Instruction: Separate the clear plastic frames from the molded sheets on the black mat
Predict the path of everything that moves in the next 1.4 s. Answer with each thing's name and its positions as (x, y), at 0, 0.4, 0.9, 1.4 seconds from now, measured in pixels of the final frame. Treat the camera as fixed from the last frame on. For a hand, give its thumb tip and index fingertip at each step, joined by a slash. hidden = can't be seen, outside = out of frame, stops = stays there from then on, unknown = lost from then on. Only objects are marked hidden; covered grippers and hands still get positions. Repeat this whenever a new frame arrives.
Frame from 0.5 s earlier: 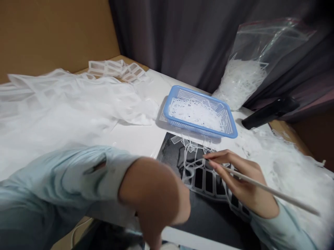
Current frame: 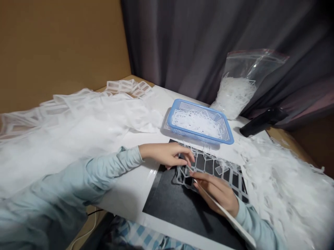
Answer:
left hand: (187, 164)/(194, 164) (184, 168)/(186, 168) (180, 172)/(185, 165) (183, 176)/(180, 164)
right hand: (198, 185)/(195, 187) (201, 191)/(198, 196) (203, 193)/(198, 201) (202, 176)/(198, 179)

